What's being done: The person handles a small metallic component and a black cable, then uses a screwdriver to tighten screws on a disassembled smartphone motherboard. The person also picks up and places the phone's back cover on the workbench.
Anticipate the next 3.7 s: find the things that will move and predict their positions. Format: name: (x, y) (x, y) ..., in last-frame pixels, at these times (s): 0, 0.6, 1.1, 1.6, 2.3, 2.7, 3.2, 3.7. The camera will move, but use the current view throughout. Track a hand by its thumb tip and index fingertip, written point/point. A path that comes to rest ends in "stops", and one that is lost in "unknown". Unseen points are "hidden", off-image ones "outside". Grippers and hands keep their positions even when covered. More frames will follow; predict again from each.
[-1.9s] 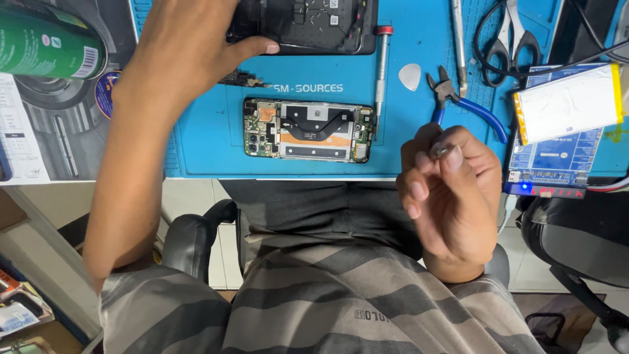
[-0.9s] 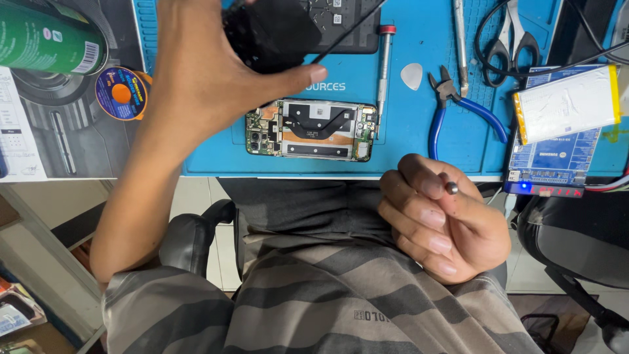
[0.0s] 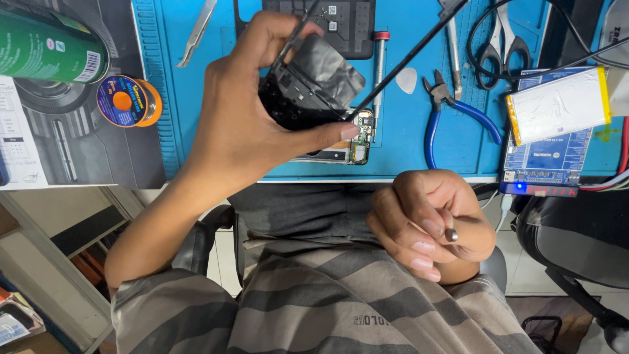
black plastic phone mid-frame: (344, 54) (404, 88) (390, 108) (374, 128) (357, 149) (306, 110) (271, 97) (247, 88)
small round metallic component: (452, 235) (419, 132) (404, 133) (395, 148) (380, 169) (420, 146) (415, 122) (400, 122)
left hand: (351, 134)/(308, 44) (380, 188)/(364, 77) (367, 151)/(368, 92) (371, 125)/(351, 38) (330, 96)/(356, 64) (281, 54)/(309, 39) unknown
right hand: (456, 220)/(441, 233) (432, 124)/(432, 128) (416, 125)/(420, 127) (406, 138)/(410, 139) (390, 159)/(394, 160) (428, 143)/(428, 141) (423, 123)/(425, 121) (405, 122)/(412, 118)

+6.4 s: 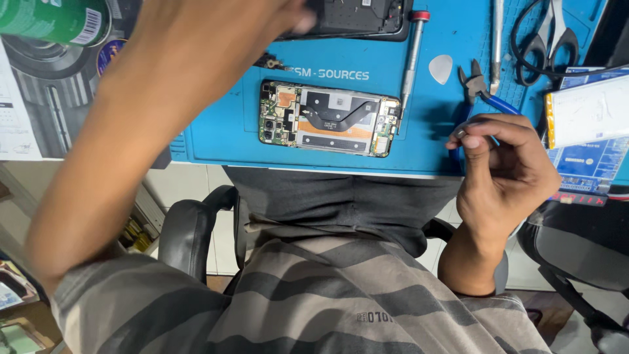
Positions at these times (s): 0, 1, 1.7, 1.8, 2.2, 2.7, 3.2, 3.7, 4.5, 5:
small round metallic component: (461, 134) (422, 169) (409, 227) (403, 227) (378, 188) (346, 168) (357, 171) (369, 176) (361, 186) (372, 191)
small black speaker module: (269, 62) (381, 191) (344, 280) (333, 279) (287, 214) (254, 178) (269, 178) (293, 179) (289, 190) (305, 192)
right hand: (468, 126)/(475, 126) (425, 166)/(431, 166) (417, 212)/(428, 217) (410, 213)/(421, 215) (384, 176)/(397, 172) (350, 155)/(360, 150) (371, 166)/(371, 152) (388, 172)/(389, 159) (368, 186)/(394, 173) (372, 178)/(389, 169)

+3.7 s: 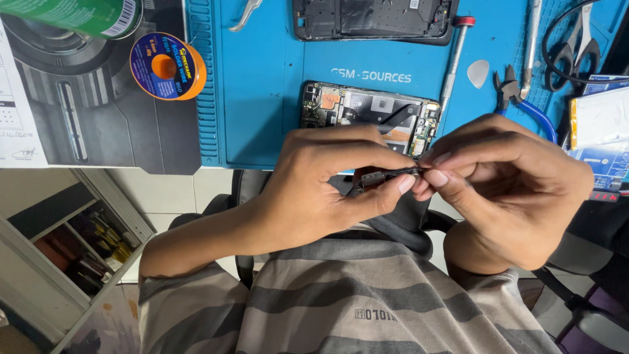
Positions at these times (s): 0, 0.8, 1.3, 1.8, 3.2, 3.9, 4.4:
small round metallic component: (420, 171) (419, 182) (424, 186) (426, 193) hidden hidden hidden
small black speaker module: (386, 176) (396, 189) (408, 189) (397, 196) (400, 177) (375, 164) (391, 152)
left hand: (404, 182)/(408, 164) (406, 194)/(406, 173) (412, 191)/(415, 174) (415, 200)/(411, 183) (409, 178)/(399, 162) (403, 172)/(392, 163) (405, 164)/(409, 141)
right hand: (441, 167)/(442, 154) (428, 182)/(455, 168) (424, 173)/(443, 164) (423, 179)/(441, 171) (418, 170)/(426, 168) (415, 167)/(433, 163) (436, 144)/(452, 134)

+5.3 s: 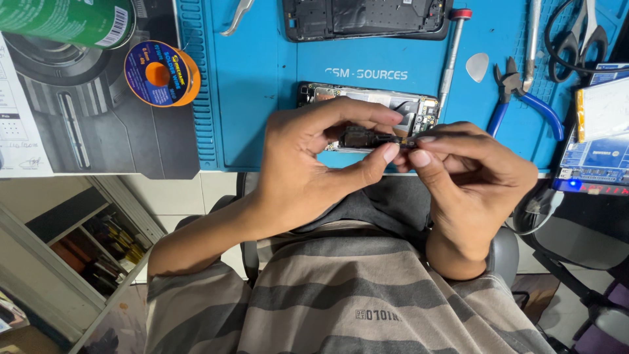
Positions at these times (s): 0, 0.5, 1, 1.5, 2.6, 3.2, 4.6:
small black speaker module: (376, 140) (380, 130) (465, 106) (440, 141) (416, 119) (414, 124) (411, 127)
left hand: (393, 152)/(391, 119) (395, 139)/(395, 81) (381, 151)/(392, 98) (388, 166)/(409, 110) (389, 159)/(402, 141) (393, 163)/(406, 146) (393, 164)/(402, 149)
right hand: (418, 148)/(425, 141) (428, 132)/(421, 124) (487, 128)/(493, 122) (468, 131)/(470, 124) (418, 121)/(425, 94) (418, 118)/(427, 101) (415, 117)/(423, 104)

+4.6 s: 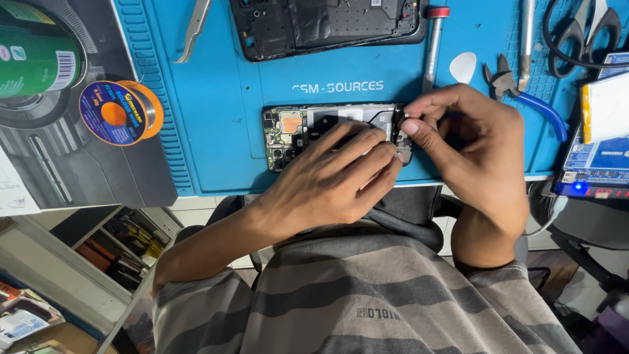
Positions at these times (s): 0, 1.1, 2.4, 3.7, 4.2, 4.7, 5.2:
small black speaker module: (402, 133) (408, 130) (399, 147) stops
silver screwdriver with red cap: (430, 59) (430, 59) (453, 71) (487, 131) (486, 132) (488, 133) (477, 146)
left hand: (383, 174)/(391, 158) (382, 186)/(384, 164) (382, 171)/(393, 146) (378, 173)/(393, 152) (378, 170)/(385, 149) (380, 168)/(378, 144) (375, 165)/(381, 140)
right hand: (404, 122)/(412, 108) (417, 151)/(403, 124) (448, 91)/(481, 44) (459, 136)/(564, 121) (457, 137)/(559, 121) (460, 139)/(566, 128) (450, 144)/(550, 144)

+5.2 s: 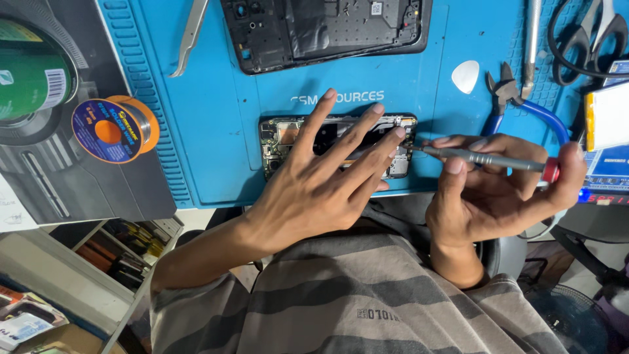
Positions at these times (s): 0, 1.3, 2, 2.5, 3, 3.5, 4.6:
silver screwdriver with red cap: (489, 159) (492, 162) (490, 174) (488, 177) (488, 184) (441, 197) (470, 193)
left hand: (382, 176)/(389, 151) (386, 196)/(396, 156) (382, 194)/(403, 159) (379, 193)/(400, 158) (381, 193)/(399, 159) (381, 195)/(401, 161) (296, 215)/(291, 121)
right hand: (461, 155)/(568, 160) (456, 161)/(569, 160) (455, 167)/(568, 176) (456, 170)/(574, 177) (451, 173)/(562, 192) (448, 190)/(488, 206) (440, 214)/(466, 219)

